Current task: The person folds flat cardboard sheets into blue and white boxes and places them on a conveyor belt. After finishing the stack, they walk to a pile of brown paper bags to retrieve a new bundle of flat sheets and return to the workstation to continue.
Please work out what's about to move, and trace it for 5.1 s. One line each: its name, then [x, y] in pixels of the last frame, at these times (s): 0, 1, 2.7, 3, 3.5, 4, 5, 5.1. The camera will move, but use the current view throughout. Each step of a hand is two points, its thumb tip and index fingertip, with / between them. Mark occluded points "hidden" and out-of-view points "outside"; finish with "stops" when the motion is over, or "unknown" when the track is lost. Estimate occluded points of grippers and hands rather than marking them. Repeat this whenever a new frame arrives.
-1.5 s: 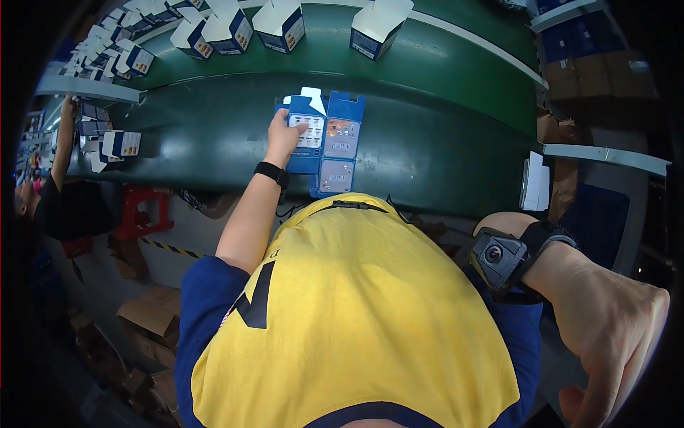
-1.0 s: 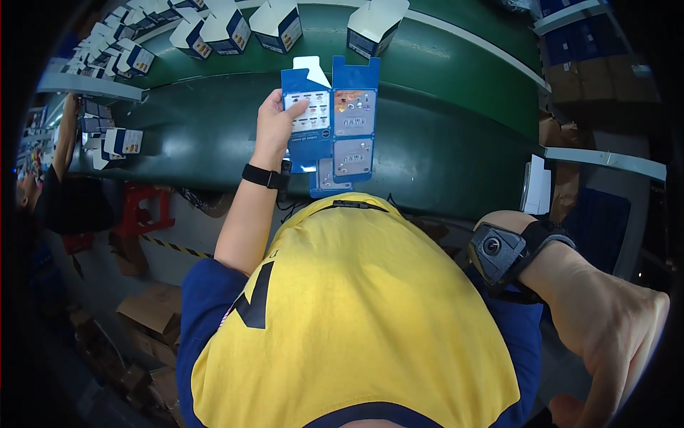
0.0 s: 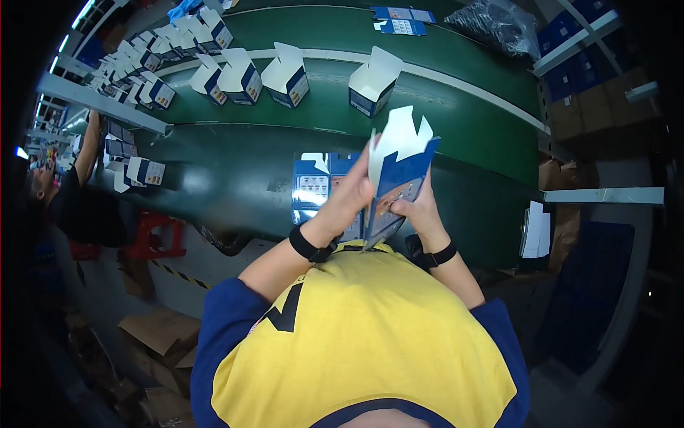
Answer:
blue and white cardboard box: [395, 177] [440, 212] [523, 239] [516, 222] [422, 173] [413, 105] [403, 98] [403, 98]
blue and white cardboard box: [329, 193] [329, 193] [329, 193] [329, 193] [329, 193] [329, 193] [341, 205] [346, 206]
left hand: [377, 181]/[376, 143] [392, 228]/[400, 193] [420, 245]/[416, 159] [427, 229]/[428, 149] [377, 189]/[406, 184] [318, 198]/[301, 188] [321, 194]/[304, 187] [323, 192]/[306, 187]
right hand: [390, 202]/[413, 144] [439, 196]/[446, 140] [498, 184]/[471, 134] [501, 188]/[488, 131] [434, 167]/[405, 154] [400, 136]/[429, 113] [359, 213]/[369, 198] [361, 217]/[372, 197]

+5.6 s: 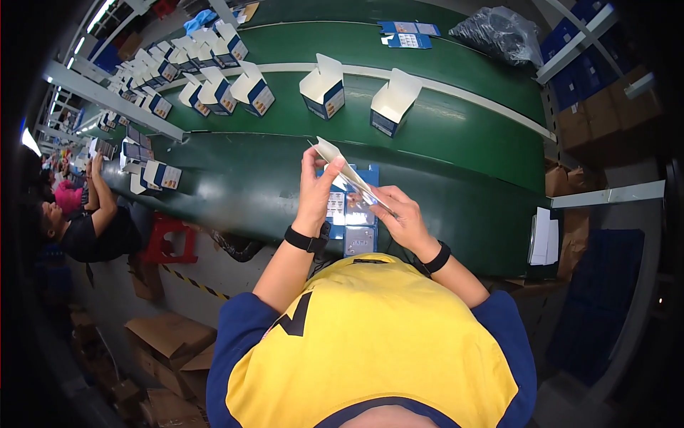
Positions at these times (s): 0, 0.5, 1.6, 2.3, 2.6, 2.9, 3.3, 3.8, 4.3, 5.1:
blue and white cardboard box: [353, 179] [457, 196] [469, 203] [481, 209] [480, 218] [508, 217] [534, 222] [519, 204] [460, 121] [461, 121]
blue and white cardboard box: [346, 210] [346, 210] [346, 210] [346, 210] [346, 210] [346, 210] [346, 210] [346, 210] [346, 210] [407, 201]
left hand: [340, 162]/[328, 151] [428, 250]/[423, 179] [430, 249]/[443, 215] [439, 257]/[434, 189] [439, 262]/[449, 196] [465, 256]/[452, 174] [471, 251]/[466, 161] [465, 229]/[490, 188] [371, 208]/[354, 180] [394, 196]/[382, 180]
right hand: [371, 214]/[370, 190] [431, 215]/[466, 157] [444, 195]/[456, 151] [448, 216]/[449, 173] [444, 215]/[439, 181] [499, 188]/[485, 164] [533, 202]/[515, 159] [522, 172]/[493, 148] [450, 130]/[480, 107] [435, 203]/[434, 185]

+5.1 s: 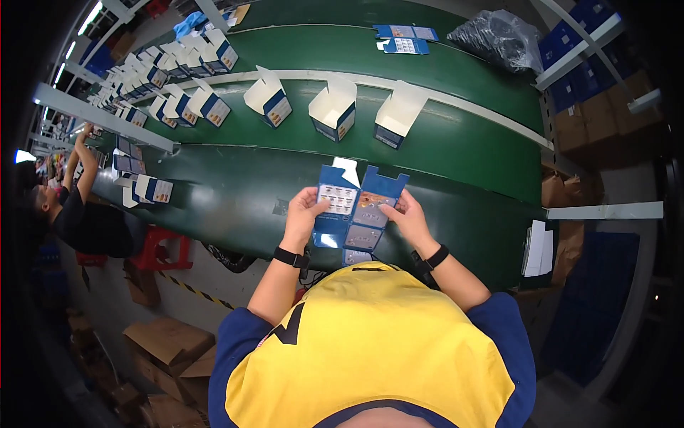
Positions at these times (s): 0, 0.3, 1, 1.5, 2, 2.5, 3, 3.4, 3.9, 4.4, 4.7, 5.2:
blue and white cardboard box: [357, 207] [370, 208] [476, 230] [531, 254] [522, 261] [505, 259] [590, 284] [598, 286] [608, 287] [484, 188] [458, 134] [461, 131]
blue and white cardboard box: hidden [363, 219] [363, 219] [363, 219] [363, 219] [363, 219] [363, 219] [363, 219] [363, 219] [363, 219] [363, 219] [408, 228]
left hand: [334, 200]/[325, 185] [344, 168]/[332, 145] [408, 252]/[396, 185] [419, 258]/[415, 200] [426, 263]/[431, 219] [424, 276]/[436, 211] [459, 274]/[437, 189] [451, 267]/[446, 175] [471, 260]/[478, 179] [395, 189]/[418, 166] [369, 228]/[353, 209] [378, 224]/[362, 216]
right hand: [381, 208]/[382, 189] [383, 235]/[382, 212] [436, 248]/[459, 181] [447, 223]/[460, 175] [446, 226]/[450, 187] [426, 241]/[427, 197] [519, 215]/[508, 176] [522, 210]/[507, 168] [546, 216]/[529, 157] [470, 178]/[455, 159] [441, 148]/[474, 124] [408, 225]/[414, 207]

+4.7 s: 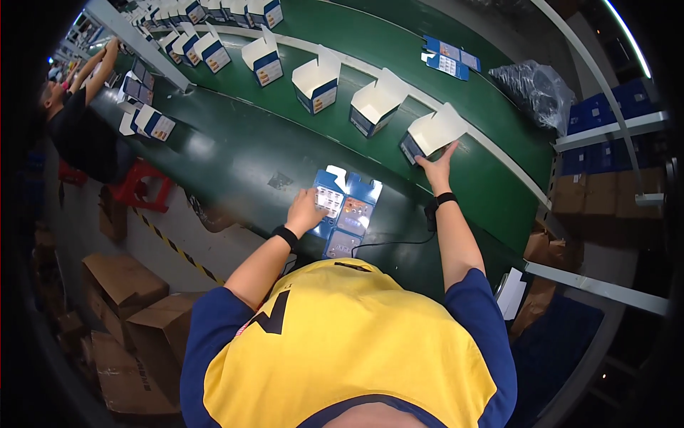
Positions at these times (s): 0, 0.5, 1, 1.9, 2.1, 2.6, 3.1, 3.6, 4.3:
blue and white cardboard box: [343, 210] [354, 215] [372, 208] [459, 263] [465, 263] [473, 269] [480, 273] [476, 278] [492, 273]
left hand: [325, 210]/[315, 186] [334, 208]/[323, 196] [350, 175]/[341, 165] [393, 257]/[405, 182] [399, 267]/[420, 208] [411, 286]/[442, 255] [419, 289]/[434, 238] [418, 292]/[448, 238] [452, 298]/[471, 208]
right hand: [420, 154]/[461, 141] [365, 218]/[377, 204] [367, 244]/[373, 214] [425, 291]/[448, 206] [428, 262]/[452, 201] [452, 242]/[481, 199] [455, 253]/[480, 206] [439, 262]/[448, 219] [526, 259]/[522, 219]

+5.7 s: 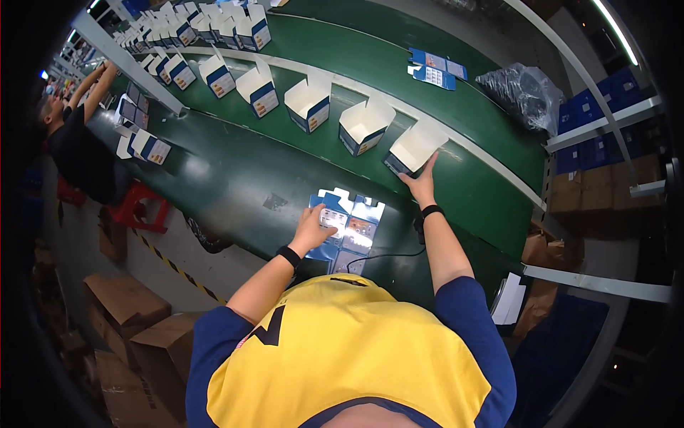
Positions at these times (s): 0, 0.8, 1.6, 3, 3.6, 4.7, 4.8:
blue and white cardboard box: [347, 226] [370, 229] [413, 256] [424, 271] [445, 271] [455, 280] [461, 282]
left hand: [333, 231]/[324, 204] [360, 202]/[355, 192] [389, 280]/[391, 208] [402, 301]/[415, 244] [425, 298]/[434, 251] [431, 306]/[441, 227] [434, 309]/[443, 229]
right hand: [404, 170]/[440, 151] [368, 254]/[395, 218] [420, 286]/[461, 218] [419, 262]/[420, 230] [465, 241]/[465, 222] [479, 254]/[473, 232] [495, 251]/[478, 224]

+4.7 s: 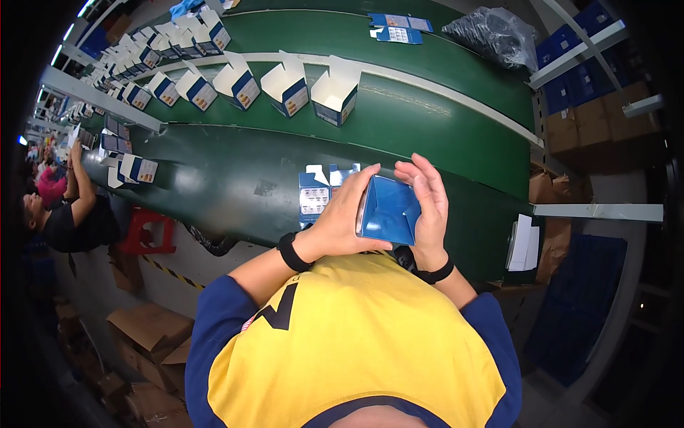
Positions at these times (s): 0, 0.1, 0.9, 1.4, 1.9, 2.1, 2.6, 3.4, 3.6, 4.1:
blue and white cardboard box: [389, 211] [397, 213] [426, 204] [398, 147] [418, 105] stops
blue and white cardboard box: [329, 199] [329, 199] [329, 199] [329, 199] [329, 199] [363, 204] [372, 206] [419, 189] [436, 196] [505, 202]
left hand: [388, 252]/[370, 159] [391, 255]/[371, 159] [414, 245]/[412, 156] [363, 175]/[393, 163] [332, 203]/[315, 191] [344, 196]/[332, 189] [346, 211]/[335, 204] [379, 164]/[358, 140] [402, 176]/[381, 135] [460, 237]/[437, 163]
right hand: [424, 180]/[414, 158] [444, 173]/[420, 148] [483, 174]/[451, 130] [411, 157]/[403, 137] [387, 189]/[392, 177] [384, 199]/[385, 191] [387, 208]/[394, 195] [410, 218]/[410, 204] [417, 228]/[419, 204] [474, 224]/[483, 157]

